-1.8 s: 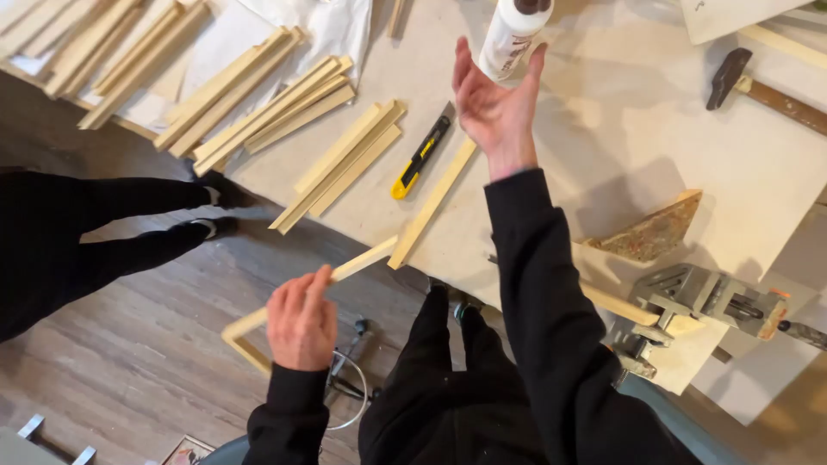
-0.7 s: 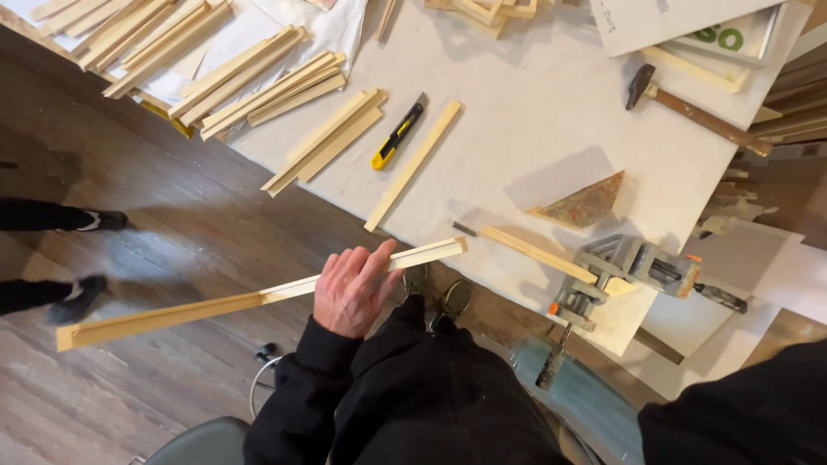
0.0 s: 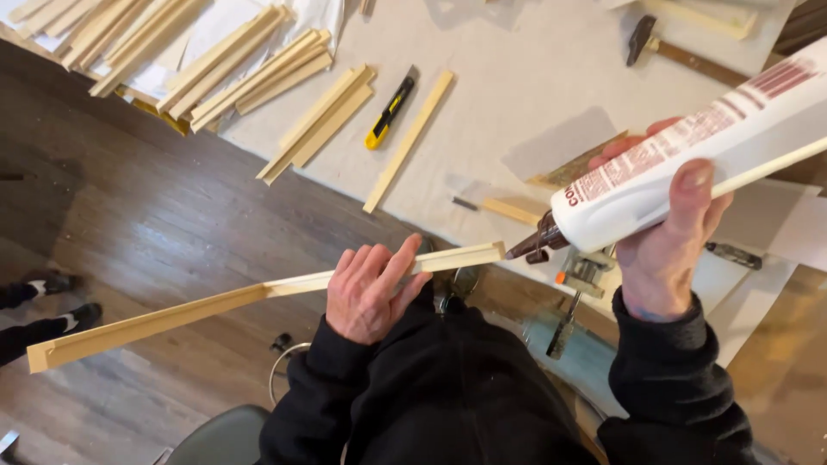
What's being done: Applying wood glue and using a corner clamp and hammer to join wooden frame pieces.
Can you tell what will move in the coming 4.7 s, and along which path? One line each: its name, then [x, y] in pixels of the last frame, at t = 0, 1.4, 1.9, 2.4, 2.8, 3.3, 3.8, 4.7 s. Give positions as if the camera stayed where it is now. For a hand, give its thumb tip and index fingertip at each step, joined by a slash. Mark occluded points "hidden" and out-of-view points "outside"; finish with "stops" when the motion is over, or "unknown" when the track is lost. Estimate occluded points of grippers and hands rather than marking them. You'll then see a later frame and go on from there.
white glue bottle with brown nozzle: [691, 158] [676, 169] [669, 161] [490, 168] [477, 166] [480, 170] [477, 173] [701, 203]
L-shaped wooden frame piece: [267, 289] [269, 290] [273, 292] [436, 263] [446, 265] [446, 265] [444, 267] [455, 134]
left hand: [424, 275]/[413, 236] [429, 276]/[419, 237] [433, 274]/[422, 239] [516, 258]/[507, 236] [525, 264]/[514, 228] [528, 263]/[520, 227] [529, 263]/[521, 222] [455, 153]/[449, 135]
right hand: [692, 178]/[656, 141] [679, 181]/[665, 144] [720, 175]/[697, 128] [533, 171]/[501, 130] [493, 187]/[479, 130] [494, 192]/[475, 139] [486, 202]/[475, 142] [789, 214]/[740, 175]

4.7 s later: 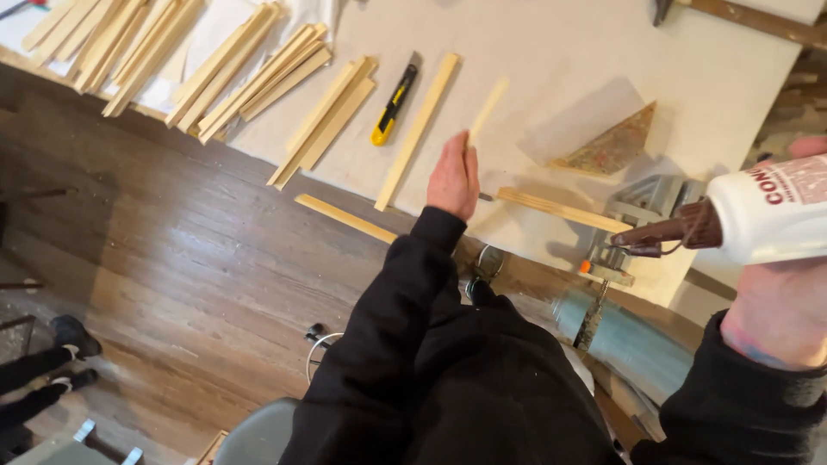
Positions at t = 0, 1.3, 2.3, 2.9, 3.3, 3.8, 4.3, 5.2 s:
white glue bottle with brown nozzle: [762, 213] [767, 226] [710, 185] [688, 194] [695, 199] [649, 190] [491, 162] [539, 105]
L-shaped wooden frame piece: [476, 132] [487, 190] stops
L-shaped wooden frame piece: [416, 132] [416, 132] [246, 259] [250, 277] [246, 273] [285, 271] [461, 244] [474, 243]
left hand: [476, 152]/[470, 134] [459, 114]/[443, 87] [422, 248]/[405, 229] [449, 280]/[413, 251] [453, 282]/[416, 252] [470, 244]/[444, 235] [556, 257]/[528, 250] [563, 257]/[535, 247]
right hand: outside/[811, 180] outside/[813, 207] [772, 196]/[721, 140] [726, 208]/[699, 156] [744, 216]/[711, 159] [770, 203]/[683, 142] [583, 162]/[543, 98] [653, 129]/[618, 24]

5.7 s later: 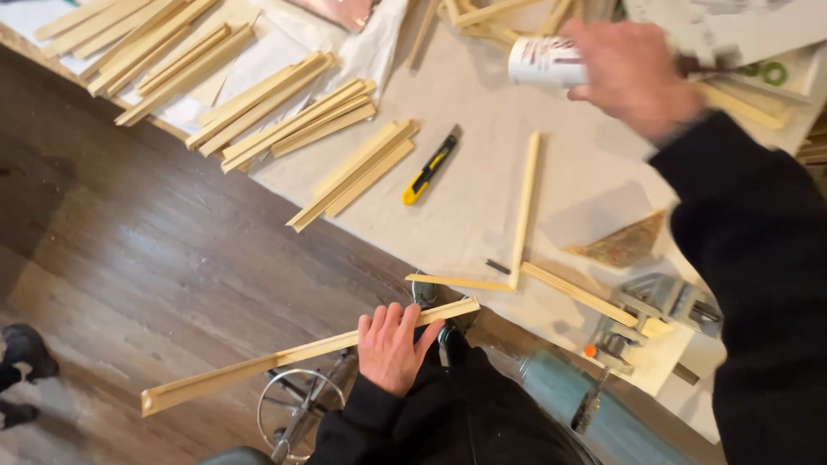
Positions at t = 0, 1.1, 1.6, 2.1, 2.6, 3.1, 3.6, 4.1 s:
white glue bottle with brown nozzle: [569, 62] [495, 66] stops
L-shaped wooden frame piece: [310, 350] [302, 321] [353, 370] [367, 396] [373, 404] stops
left hand: [439, 321]/[417, 317] [481, 329]/[454, 301] [534, 388]/[508, 350] [552, 419]/[523, 375] [555, 428]/[528, 382] stops
right hand: [572, 96]/[575, 44] [586, 334]/[554, 306] [656, 423]/[632, 394] [677, 427]/[652, 412] [692, 456]/[668, 440] [683, 447]/[659, 431] stops

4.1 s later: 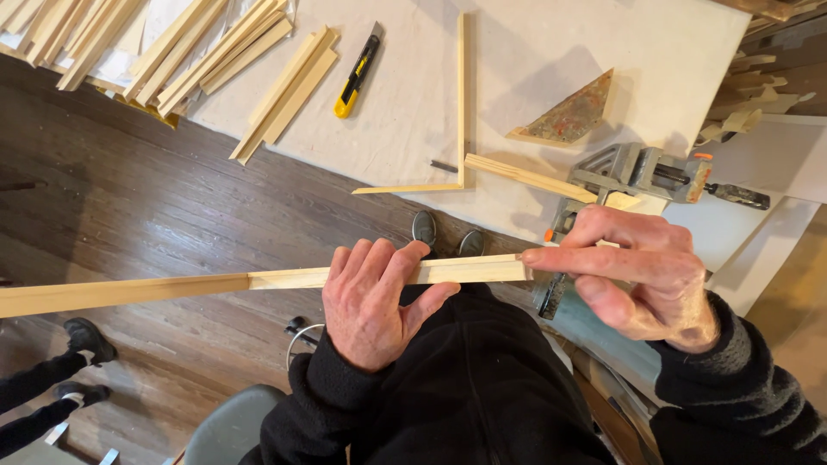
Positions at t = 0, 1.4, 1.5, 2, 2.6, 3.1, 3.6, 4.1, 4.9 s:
L-shaped wooden frame piece: [249, 280] [251, 276] [249, 277] [254, 273] [250, 271] [353, 336] [383, 317] [352, 283] [321, 280]
left hand: [453, 286]/[419, 249] [455, 285]/[423, 246] [457, 284]/[422, 243] [454, 280]/[421, 241] [453, 279]/[419, 239] [308, 351]/[325, 341] outside/[224, 315] [457, 263]/[473, 208] [436, 274]/[465, 229]
right hand: [570, 265]/[537, 253] [574, 268]/[539, 252] [570, 264]/[539, 253] [598, 296]/[555, 285] [615, 320]/[559, 294] [531, 174]/[532, 124] [497, 206]/[496, 130] [487, 257]/[553, 148] [560, 269]/[544, 252]

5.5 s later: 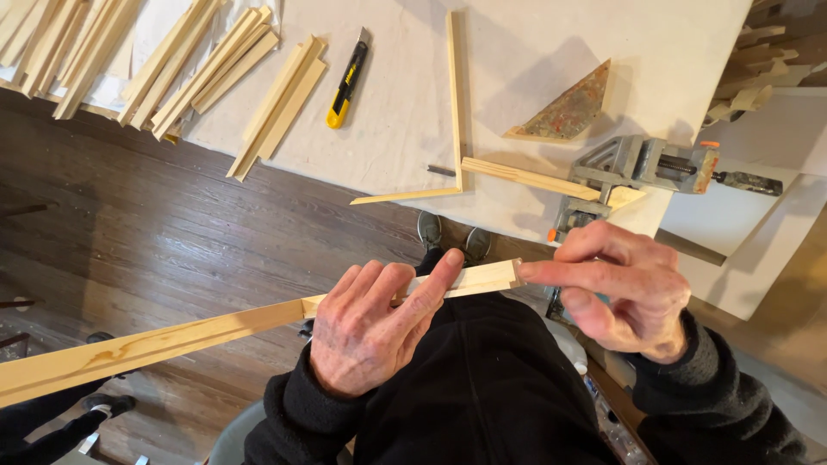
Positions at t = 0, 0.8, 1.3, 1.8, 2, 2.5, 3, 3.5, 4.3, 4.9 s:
L-shaped wooden frame piece: [459, 160] [459, 160] [459, 160] [459, 160] [459, 160] [459, 160] [459, 160] [459, 160] [459, 160] [445, 126]
L-shaped wooden frame piece: [304, 309] [304, 307] [304, 306] [303, 308] [303, 308] [307, 304] [302, 309] [302, 313] [586, 115] [667, 37]
left hand: [430, 296]/[453, 251] [429, 294]/[452, 251] [430, 294]/[453, 250] [434, 294]/[455, 248] [432, 295]/[455, 247] [433, 295]/[455, 247] [430, 298]/[453, 249] [432, 299]/[455, 250] [529, 250]/[563, 228] [449, 107]/[437, 82]
right hand: [559, 275]/[539, 256] [568, 287]/[545, 277] [583, 298]/[549, 279] [572, 295]/[539, 274] [572, 294]/[537, 272] [567, 296]/[536, 272] [577, 294]/[546, 273] [585, 250]/[545, 216] [586, 148]/[603, 102] [667, 71]/[727, 17]

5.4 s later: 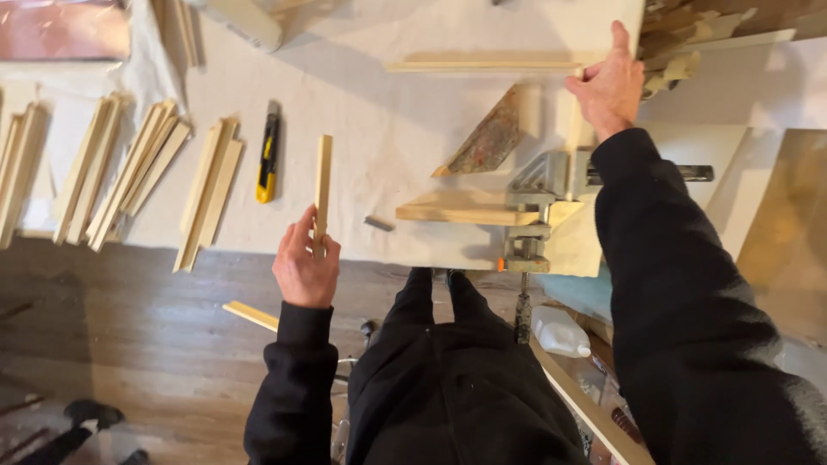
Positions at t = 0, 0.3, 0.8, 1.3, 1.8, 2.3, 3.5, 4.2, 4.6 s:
L-shaped wooden frame piece: [319, 232] [265, 291] [35, 344] outside [77, 432] [93, 429] [82, 426] stops
L-shaped wooden frame piece: [549, 66] [525, 65] [463, 171] stops
left hand: [325, 238]/[310, 205] [276, 292]/[254, 250] [29, 339]/outside outside [317, 389]/[270, 383] [327, 402]/[278, 389] [324, 412]/[273, 390] stops
right hand: [568, 84]/[616, 24] [569, 78]/[617, 19] [469, 182]/[469, 131] [450, 272]/[442, 219] [444, 376]/[409, 357] [437, 400]/[402, 389] [448, 407]/[406, 394] [435, 410]/[397, 397] [440, 413]/[400, 397]

